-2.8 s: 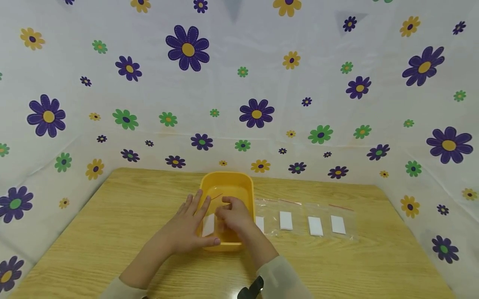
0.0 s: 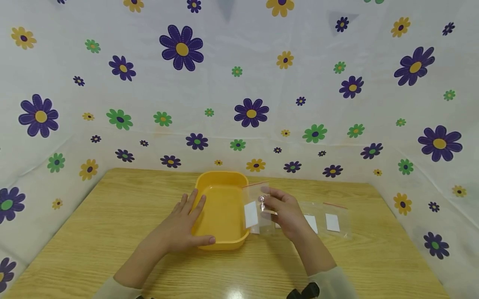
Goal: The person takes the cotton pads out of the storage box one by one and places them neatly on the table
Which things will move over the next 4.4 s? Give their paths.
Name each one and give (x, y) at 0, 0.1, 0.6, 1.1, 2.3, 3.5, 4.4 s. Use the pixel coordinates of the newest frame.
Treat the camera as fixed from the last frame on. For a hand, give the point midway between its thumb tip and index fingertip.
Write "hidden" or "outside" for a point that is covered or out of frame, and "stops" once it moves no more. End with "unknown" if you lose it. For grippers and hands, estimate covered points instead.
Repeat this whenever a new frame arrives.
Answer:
clear zip bag with white cotton pad: (256, 208) (260, 209) (279, 208) (305, 209) (343, 217) (364, 223) (366, 225)
right hand: (252, 191) (257, 191) (276, 192) (301, 193) (336, 200) (355, 206) (362, 210)

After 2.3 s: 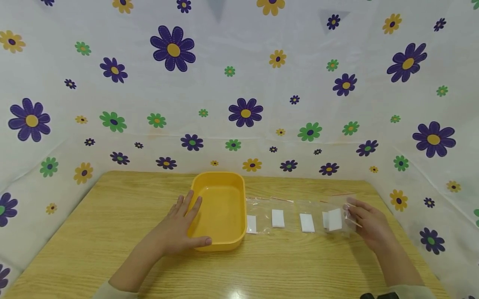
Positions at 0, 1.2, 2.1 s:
clear zip bag with white cotton pad: (339, 215) (360, 221) (363, 223)
right hand: (332, 198) (351, 204) (358, 207)

